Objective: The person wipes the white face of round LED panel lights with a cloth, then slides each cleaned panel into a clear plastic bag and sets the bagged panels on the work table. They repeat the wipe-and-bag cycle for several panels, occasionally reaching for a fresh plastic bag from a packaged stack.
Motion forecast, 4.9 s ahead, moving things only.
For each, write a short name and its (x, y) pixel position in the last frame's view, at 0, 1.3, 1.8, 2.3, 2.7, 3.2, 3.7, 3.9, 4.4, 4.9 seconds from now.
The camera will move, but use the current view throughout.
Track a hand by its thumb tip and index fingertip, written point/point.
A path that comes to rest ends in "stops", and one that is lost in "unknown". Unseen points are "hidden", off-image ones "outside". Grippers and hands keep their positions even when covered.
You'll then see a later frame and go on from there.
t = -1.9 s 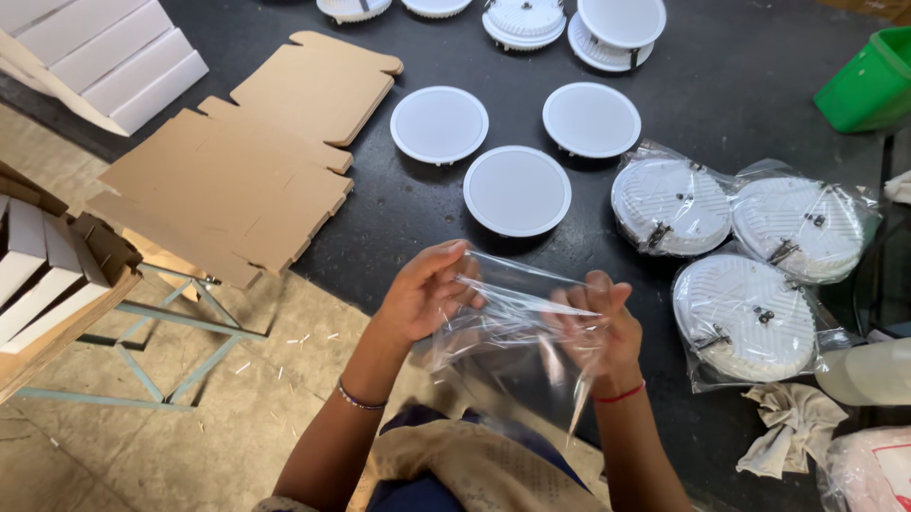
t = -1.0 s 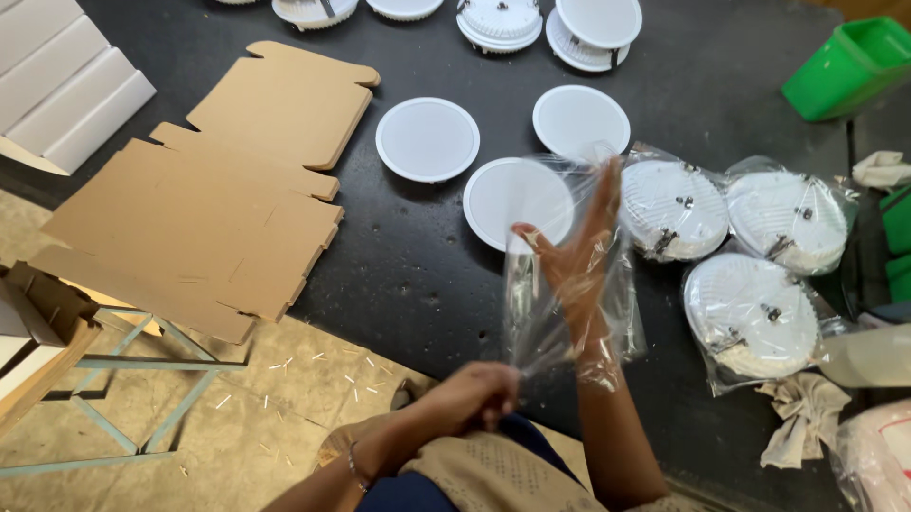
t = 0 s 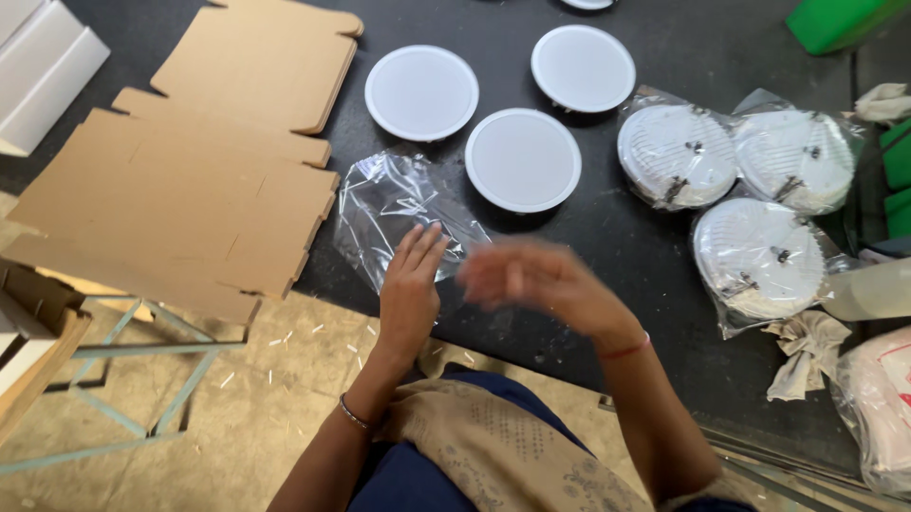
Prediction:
round white LED panel: (522, 159) (561, 307) (513, 266) (488, 249) (486, 244) (500, 248) (516, 302) (513, 305) (524, 299) (532, 303)
clear plastic bag: (406, 220) (464, 227) (492, 248) (488, 240) (487, 243) (512, 232) (526, 278) (528, 282) (538, 281) (547, 286)
left hand: (425, 269)/(442, 239) (530, 252)/(523, 219) (560, 300)/(564, 250) (534, 347)/(532, 277) (466, 280)/(496, 253) (479, 232)/(479, 206) (506, 263)/(505, 257) (520, 257)/(521, 249) (527, 248)/(523, 234) (560, 336)/(543, 262)
right hand: (513, 288)/(483, 265) (632, 321)/(618, 311) (577, 286)/(562, 271) (544, 263)/(529, 252) (542, 261)/(531, 248) (700, 227)/(675, 211) (553, 272)/(535, 256) (544, 287)/(535, 277) (540, 289)/(537, 279) (539, 272)/(541, 274)

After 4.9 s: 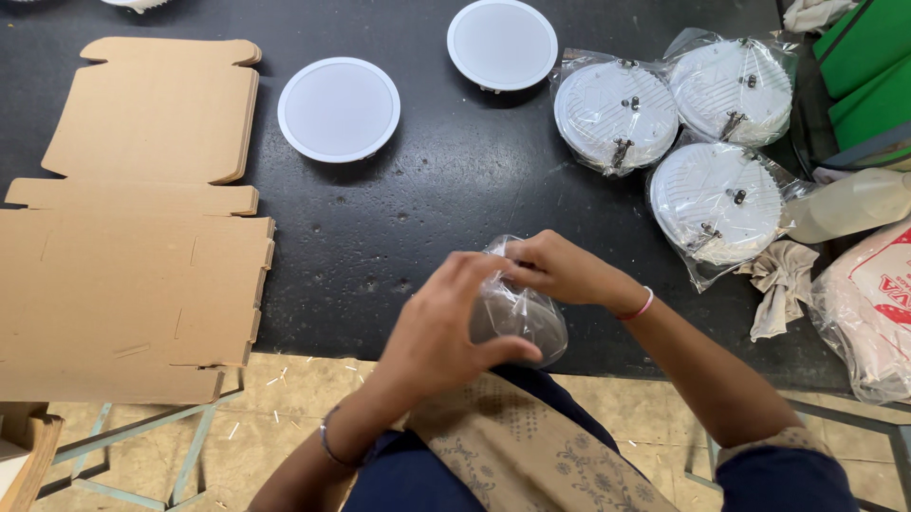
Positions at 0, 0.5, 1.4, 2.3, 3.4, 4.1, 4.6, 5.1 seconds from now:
round white LED panel: (495, 321) (495, 321) (514, 321) (709, 113) (710, 124) stops
clear plastic bag: (501, 310) (498, 312) (516, 316) (709, 113) (710, 124) stops
clear plastic bag: hidden hidden hidden hidden hidden (820, 340) (643, 348) (474, 301)
left hand: (531, 347)/(498, 273) (500, 289)/(497, 239) (489, 313)/(493, 286) (376, 281)/(350, 235) (636, 372)/(653, 348) (641, 376)/(659, 347) (635, 326)/(625, 298) (388, 262)/(376, 266)
right hand: (502, 275)/(505, 274) (501, 274)/(496, 277) (500, 296)/(491, 277) (750, 138)/(733, 140) (818, 296)/(847, 289) (784, 351)/(793, 352) (686, 298)/(667, 292) (563, 244)/(558, 236)

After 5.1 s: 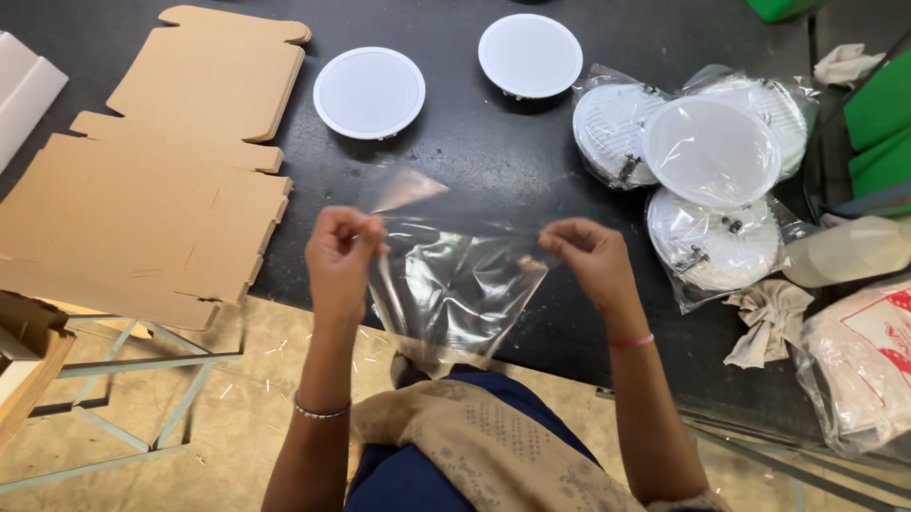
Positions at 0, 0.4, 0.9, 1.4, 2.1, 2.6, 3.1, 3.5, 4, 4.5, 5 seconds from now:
round white LED panel: (369, 92) (369, 92) (369, 92) (369, 92) (369, 92) (369, 92) (369, 92) (369, 92) (369, 92) (373, 90) (509, 90)
clear plastic bag: (453, 277) (451, 271) (411, 266) (419, 255) (412, 252) (444, 276) (461, 185) (374, 194) (382, 232) (406, 242) (405, 216)
left hand: (378, 225)/(367, 228) (405, 245)/(342, 182) (363, 199)/(357, 193) (361, 194)/(364, 200) (314, 164)/(310, 203) (400, 193)/(416, 202) (457, 290)/(459, 296) (423, 274)/(406, 223) (373, 264)/(388, 220) (430, 284)/(429, 256) (438, 220)/(437, 194)
right hand: (547, 239)/(544, 232) (445, 209)/(450, 193) (444, 214)/(449, 203) (457, 196)/(460, 202) (528, 183)/(500, 197) (457, 247)/(443, 233) (410, 184)/(458, 77) (354, 206)/(372, 124) (447, 289)/(415, 290) (368, 137)/(362, 103) (576, 72)/(568, 79)

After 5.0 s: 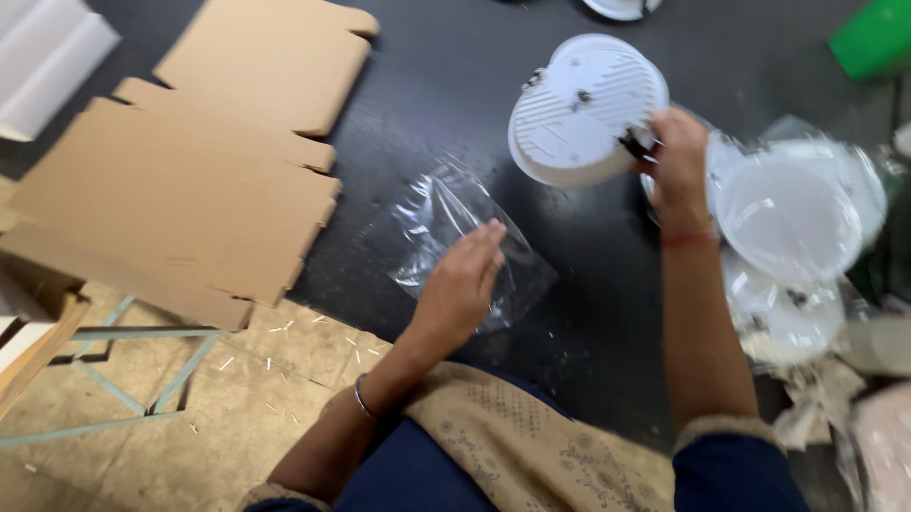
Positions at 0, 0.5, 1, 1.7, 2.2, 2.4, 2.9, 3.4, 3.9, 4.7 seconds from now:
round white LED panel: (581, 121) (600, 356) (550, 309) (522, 298) (503, 291) (499, 291) (498, 300) (505, 346) (514, 347) (508, 339)
clear plastic bag: (463, 249) (479, 245) (480, 241) (508, 294) (514, 298) (507, 292) (517, 279) (516, 330) (517, 336) (508, 328)
left hand: (498, 259)/(499, 230) (542, 282)/(538, 245) (551, 321)/(550, 278) (603, 365)/(620, 328) (484, 380)/(486, 296) (478, 333)/(509, 303) (474, 291)/(475, 261) (490, 301)/(492, 293) (508, 285)/(513, 272) (586, 400)/(570, 306)
right hand: (659, 115)/(649, 122) (689, 371)/(668, 353) (617, 337)/(598, 325) (586, 329)/(579, 315) (563, 301)/(556, 284) (564, 300)/(556, 285) (722, 270)/(767, 247) (545, 313)/(523, 295) (531, 320)/(512, 294) (532, 294)/(523, 287)

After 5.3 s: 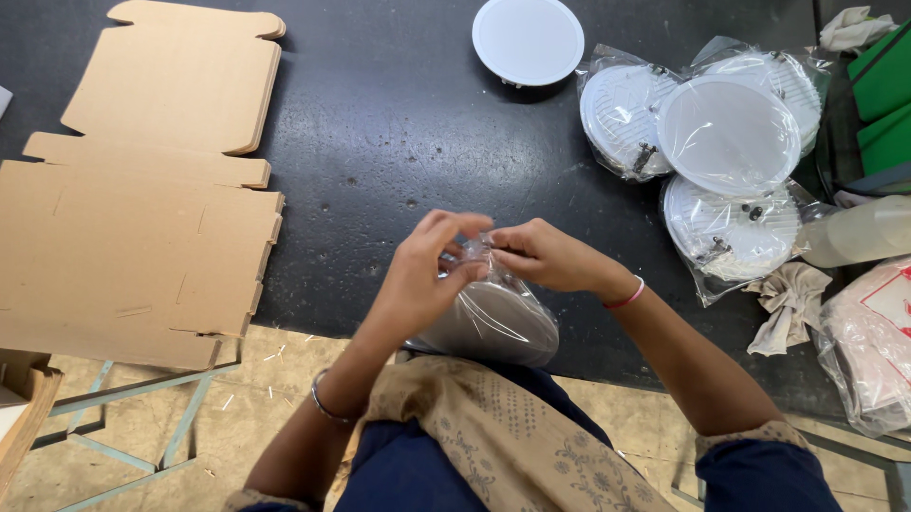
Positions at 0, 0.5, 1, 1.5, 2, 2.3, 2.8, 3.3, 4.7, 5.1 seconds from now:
round white LED panel: (484, 316) (490, 319) (497, 317) (672, 142) (727, 121) (736, 129) stops
clear plastic bag: (484, 307) (490, 313) (499, 313) (672, 142) (727, 121) (736, 129) stops
clear plastic bag: hidden hidden hidden hidden hidden hidden hidden hidden (664, 326) (593, 290)
left hand: (482, 271)/(480, 233) (463, 283)/(487, 273) (473, 284)/(475, 255) (363, 243)/(334, 193) (370, 245)/(351, 202) (447, 255)/(444, 207) (591, 332)/(609, 298) (692, 374)/(713, 358) (628, 272)/(670, 271) (528, 267)/(534, 257)
right hand: (491, 257)/(492, 259) (491, 261)/(482, 265) (491, 283)/(478, 273) (662, 199)/(692, 149) (675, 192)/(716, 141) (669, 286)/(676, 271) (820, 336)/(840, 328) (814, 324)/(838, 324) (787, 330)/(781, 314) (640, 275)/(643, 276)

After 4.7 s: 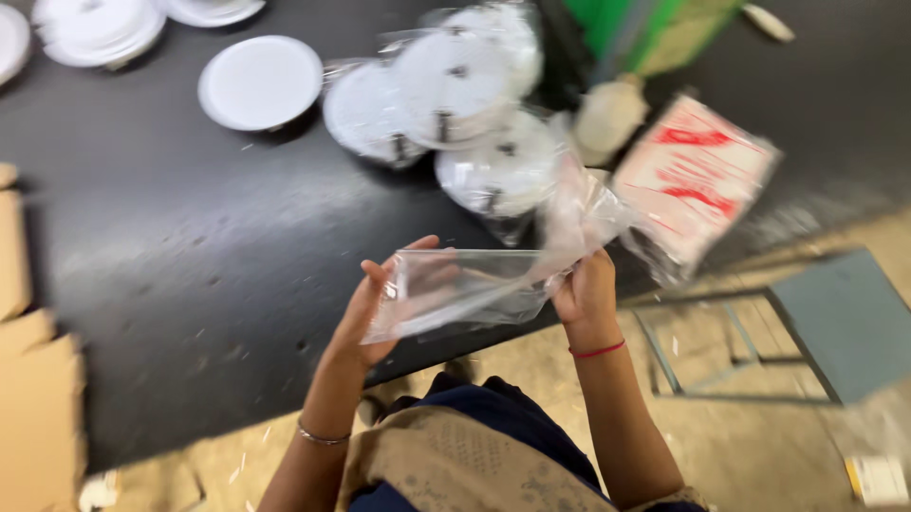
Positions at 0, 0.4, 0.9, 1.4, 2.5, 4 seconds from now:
clear plastic bag: (491, 277) (415, 278) (357, 270) (309, 297) (281, 278) (187, 353)
left hand: (368, 261)/(436, 236) (323, 291)/(328, 279) (306, 281)/(291, 317) (205, 283)/(226, 315) (207, 287)/(212, 280) (137, 319)/(113, 348)
right hand: (582, 231)/(571, 221) (465, 241)/(467, 241) (370, 338)/(366, 265) (406, 265)/(397, 246) (641, 192)/(648, 188) (232, 285)/(236, 275)

